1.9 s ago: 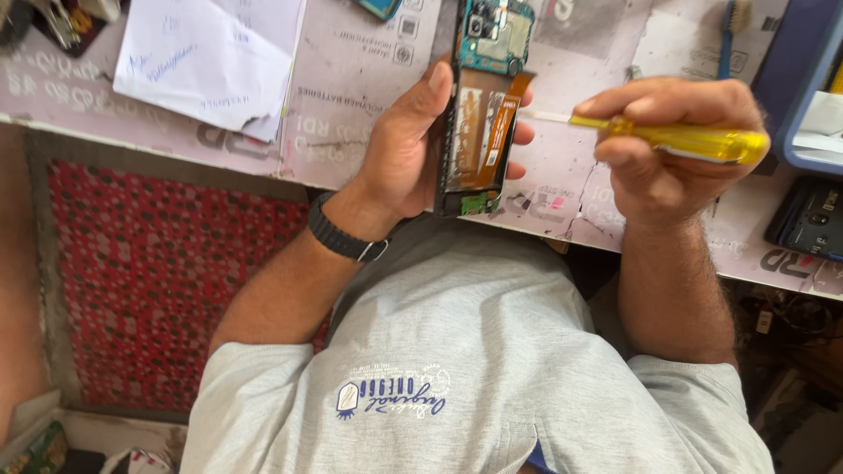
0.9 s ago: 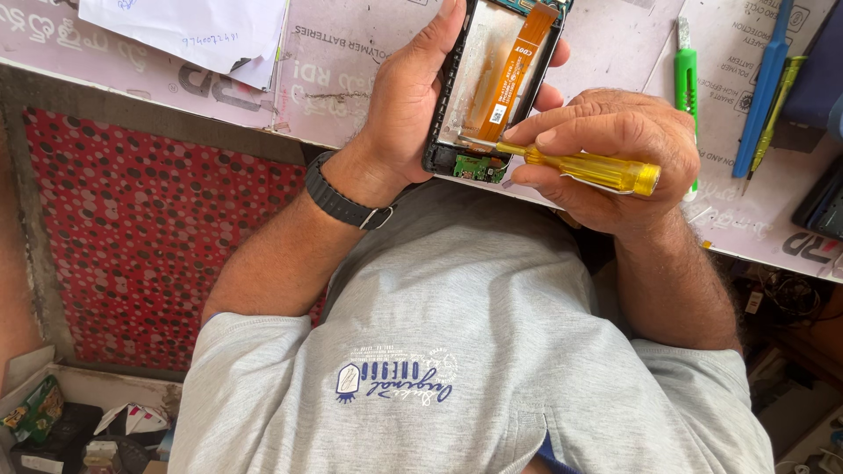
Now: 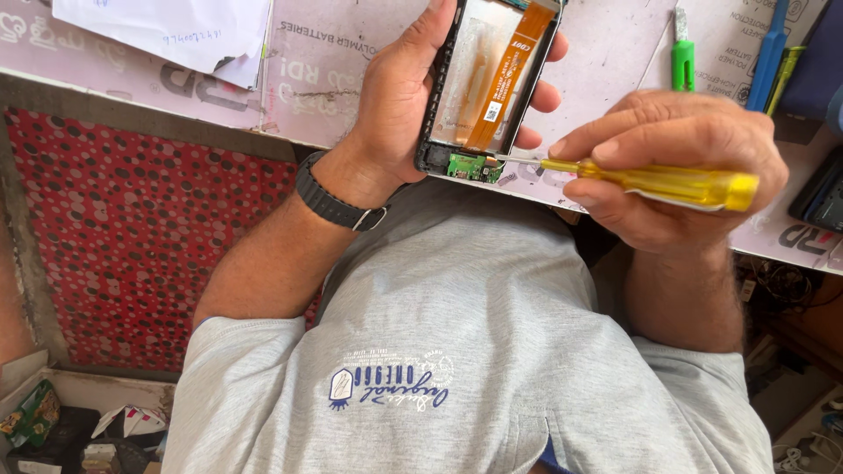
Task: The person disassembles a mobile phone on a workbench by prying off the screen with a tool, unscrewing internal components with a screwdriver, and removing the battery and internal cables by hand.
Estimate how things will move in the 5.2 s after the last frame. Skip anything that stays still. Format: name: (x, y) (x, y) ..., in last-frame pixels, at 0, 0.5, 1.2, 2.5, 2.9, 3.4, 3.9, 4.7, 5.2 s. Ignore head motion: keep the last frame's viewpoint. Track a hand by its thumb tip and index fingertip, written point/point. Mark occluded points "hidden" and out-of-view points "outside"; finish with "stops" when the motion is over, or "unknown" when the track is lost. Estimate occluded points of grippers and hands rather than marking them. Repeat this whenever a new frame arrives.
opened smartphone: (490, 68) (488, 66) (520, 44) (498, 33) (517, 32) (509, 53) (522, 71) (493, 157) (496, 151)
yellow-handled screwdriver: (645, 180) (716, 145) (546, 204) (616, 134) (648, 338) (577, 148) (607, 125) (634, 127) (590, 125)
left hand: outside/(534, 20) outside/(533, 16) (502, 47)/outside outside outside (503, 31)/(557, 15) (518, 74)/(564, 45) (500, 154)/(532, 119) (510, 156)/(541, 116)
right hand: (560, 173)/(596, 142) (596, 134)/(609, 122) (515, 166)/(544, 134) (588, 103)/(612, 83) (573, 297)/(604, 293) (574, 126)/(584, 98) (581, 116)/(610, 70) (599, 127)/(611, 121) (579, 138)/(602, 123)

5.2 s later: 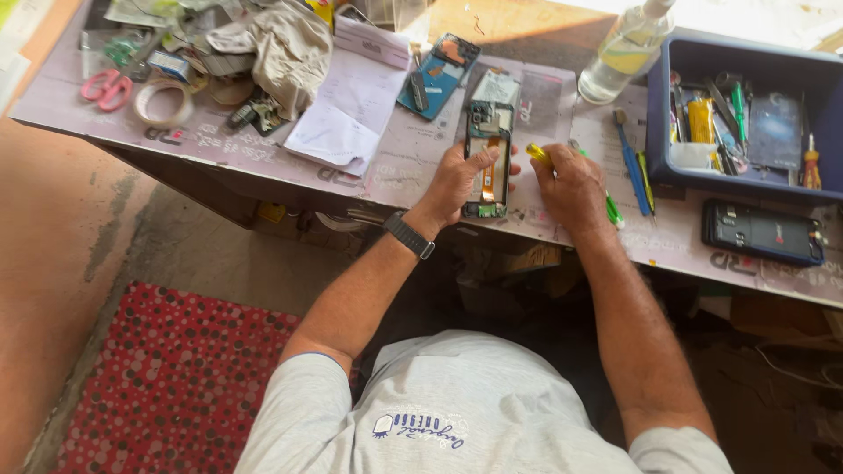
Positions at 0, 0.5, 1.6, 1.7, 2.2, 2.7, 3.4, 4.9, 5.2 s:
opened smartphone: (487, 159) (490, 161) (480, 146) (484, 144) (486, 150) (481, 148) (492, 158) (488, 157) (501, 147)
yellow-handled screwdriver: (537, 154) (534, 156) (533, 141) (553, 144) (762, 39) outside hidden (573, 144) (601, 130)
left hand: (495, 150)/(507, 140) (500, 153)/(509, 144) (484, 147)/(505, 130) (485, 147)/(507, 124) (487, 151)/(503, 130) (485, 148)/(498, 130) (490, 150)/(508, 143) (454, 122)/(503, 136) (498, 113)/(525, 133)
right hand: (534, 161)/(544, 153) (529, 160)/(540, 155) (525, 144)/(540, 141) (538, 136)/(551, 143) (712, 47)/(695, 99) outside (735, 158)/(713, 185) (533, 134)/(540, 124) (570, 122)/(578, 119)

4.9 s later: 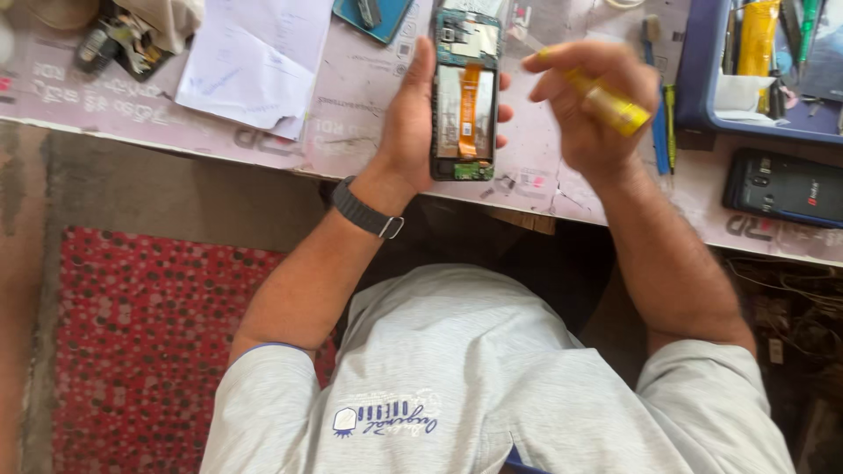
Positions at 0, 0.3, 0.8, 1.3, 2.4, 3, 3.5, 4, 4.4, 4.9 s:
opened smartphone: (465, 96) (484, 74) (504, 89) (529, 83) (529, 90) (514, 66) (548, 88) (533, 96) (529, 102) (526, 106)
yellow-handled screwdriver: (603, 100) (647, 48) (664, 78) (685, 88) (674, 123) (582, 140) stops
left hand: (406, 42)/(488, 55) (479, 20)/(522, 44) (515, 43)/(546, 73) (515, 11)/(565, 62) (544, 71)/(552, 62) (518, 66)/(535, 38) (550, 54)/(526, 10) (550, 94)/(532, 17) (550, 107)/(527, 21) (545, 115)/(522, 23)
right hand: (537, 73)/(551, 55) (596, 28)/(610, 23) (607, 80)/(653, 54) (617, 97)/(663, 69) (605, 126)/(647, 97) (578, 140)/(597, 105) (562, 120)/(560, 101) (547, 131)/(538, 108) (551, 139)/(538, 111) (547, 144)/(537, 120)

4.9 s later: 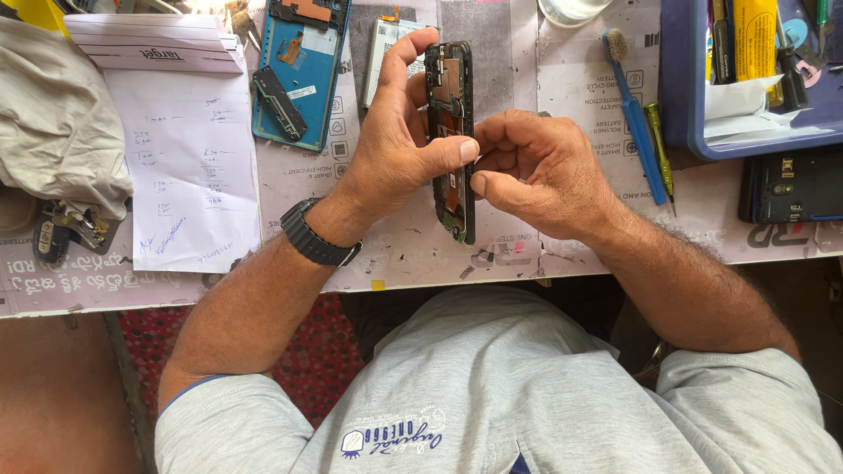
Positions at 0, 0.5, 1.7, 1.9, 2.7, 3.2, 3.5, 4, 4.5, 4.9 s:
opened smartphone: (452, 140) (451, 139) (484, 162) (486, 165) (485, 169) (493, 179) (484, 179) (490, 183) (481, 177) (492, 163)
left hand: (472, 150)/(429, 34) (473, 148)/(426, 33) (453, 123)/(415, 79) (460, 128)/(425, 99) (466, 149)/(428, 93) (458, 145)/(436, 89) (460, 146)/(441, 90) (461, 157)/(436, 105) (459, 155)/(432, 102) (463, 155)/(432, 125)
right hand: (482, 179)/(468, 150) (473, 182)/(466, 146) (508, 177)/(442, 131) (509, 179)/(441, 134) (523, 182)/(456, 198) (528, 162)/(449, 181) (522, 166)/(444, 171) (532, 165)/(453, 187) (522, 170)/(450, 181) (522, 168)/(460, 191)

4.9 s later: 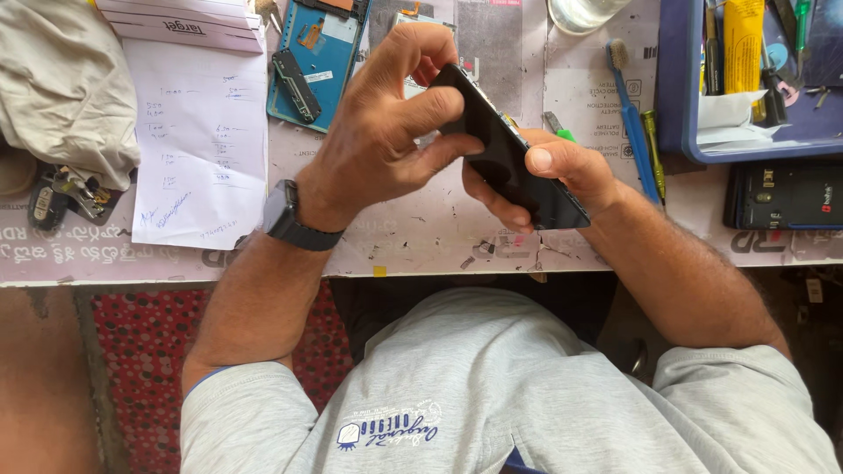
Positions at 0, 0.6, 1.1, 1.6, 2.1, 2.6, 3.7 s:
opened smartphone: (507, 151) (499, 150) (489, 144) (478, 121) (477, 113) (461, 121) (440, 124)
left hand: (479, 143)/(454, 109) (478, 138)/(453, 61) (479, 125)/(456, 39) (454, 119)/(474, 94) (470, 115)/(507, 100) (409, 58)/(503, 100) (398, 60)/(468, 93)
right hand: (537, 155)/(471, 181) (547, 164)/(465, 161) (498, 190)/(470, 89) (504, 137)/(509, 63) (480, 141)/(529, 58) (484, 155)/(503, 153) (448, 217)/(452, 166)

